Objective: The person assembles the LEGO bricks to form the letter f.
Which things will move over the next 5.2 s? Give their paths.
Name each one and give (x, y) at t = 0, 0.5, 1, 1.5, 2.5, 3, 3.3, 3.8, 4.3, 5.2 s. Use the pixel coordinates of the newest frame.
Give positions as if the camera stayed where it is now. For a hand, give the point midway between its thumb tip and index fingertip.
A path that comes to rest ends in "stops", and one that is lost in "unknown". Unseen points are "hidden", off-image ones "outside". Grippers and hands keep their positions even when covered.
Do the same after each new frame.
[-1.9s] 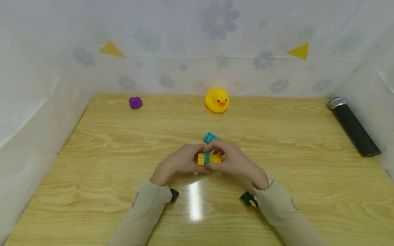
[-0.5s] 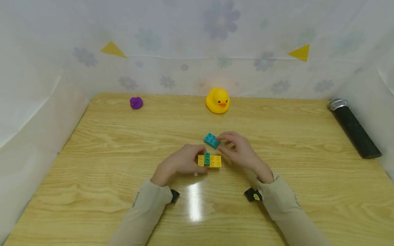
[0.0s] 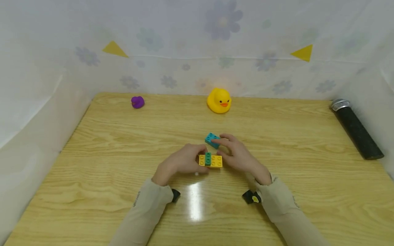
teal curved LEGO brick: (213, 141) (219, 145) (224, 151) (222, 147) (217, 148) (215, 153) stops
left hand: (210, 165) (209, 165) (210, 165) (210, 165) (211, 164) (212, 164) (211, 164) (213, 162) (212, 163) (213, 157)
right hand: (217, 147) (221, 150) (226, 156) (224, 148) (217, 149) (214, 154) stops

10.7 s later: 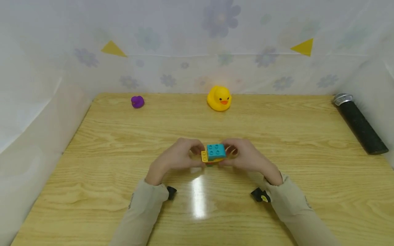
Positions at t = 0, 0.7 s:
teal curved LEGO brick: (216, 151) (217, 135)
yellow, green and red LEGO stack: (211, 160) (212, 150)
left hand: (207, 159) (208, 146)
right hand: (221, 158) (224, 146)

